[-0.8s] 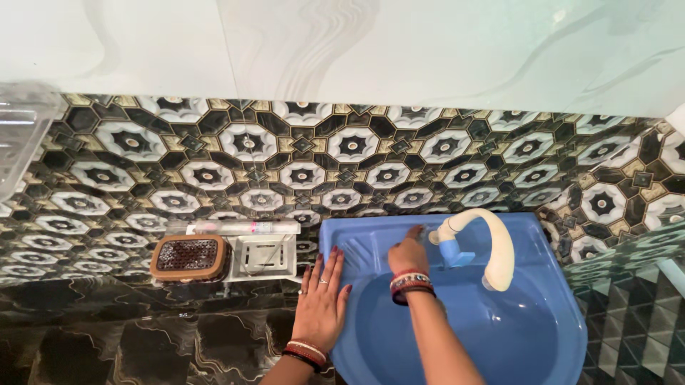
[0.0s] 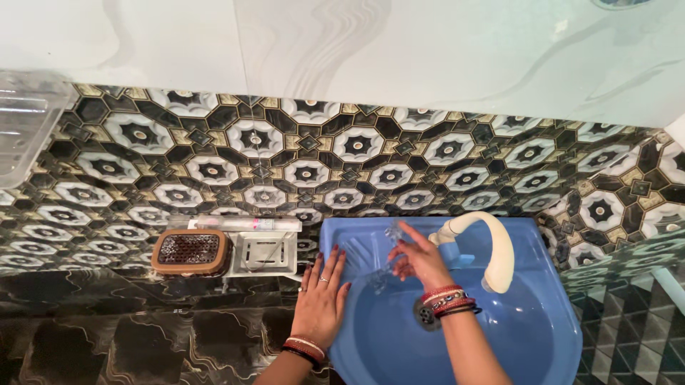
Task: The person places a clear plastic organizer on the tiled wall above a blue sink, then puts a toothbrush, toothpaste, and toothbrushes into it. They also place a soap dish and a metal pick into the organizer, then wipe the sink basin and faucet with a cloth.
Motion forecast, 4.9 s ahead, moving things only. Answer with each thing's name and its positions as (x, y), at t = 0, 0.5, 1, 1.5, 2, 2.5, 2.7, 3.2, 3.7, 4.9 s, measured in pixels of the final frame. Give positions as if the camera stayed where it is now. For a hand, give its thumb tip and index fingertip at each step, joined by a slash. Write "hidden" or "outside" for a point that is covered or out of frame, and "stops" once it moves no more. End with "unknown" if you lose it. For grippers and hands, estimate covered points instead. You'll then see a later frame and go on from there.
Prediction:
small flat metal piece: (394, 233) (403, 277) hidden hidden hidden hidden hidden hidden hidden hidden
left hand: (347, 284)/(340, 252) (348, 285)/(342, 253) (347, 284)/(343, 252) (348, 289)/(343, 257) (346, 291)/(340, 257) (575, 325)/(567, 258) outside unknown
right hand: (401, 245)/(400, 224) (399, 283)/(397, 264) (431, 325)/(429, 320) (484, 384)/(476, 367) outside (666, 354)/(616, 338) outside unknown

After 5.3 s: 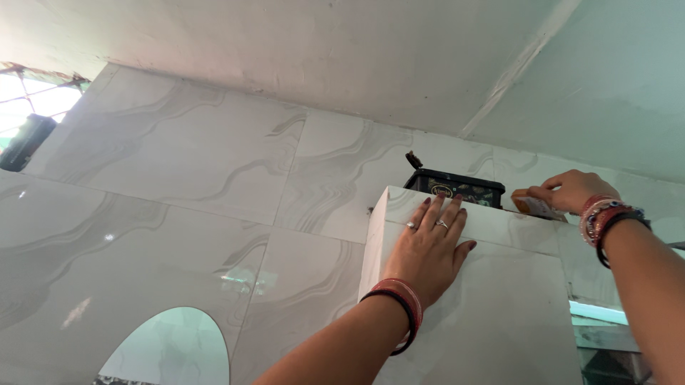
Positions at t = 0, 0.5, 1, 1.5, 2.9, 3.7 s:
orange and white soap box: (533, 203) (536, 211) (612, 165) outside hidden hidden
left hand: (473, 243)/(460, 208) (478, 248)/(463, 213) (510, 236)/(500, 207) outside/(579, 376) unknown
right hand: (526, 194)/(540, 197) (548, 220)/(544, 204) (593, 179)/(608, 152) outside unknown

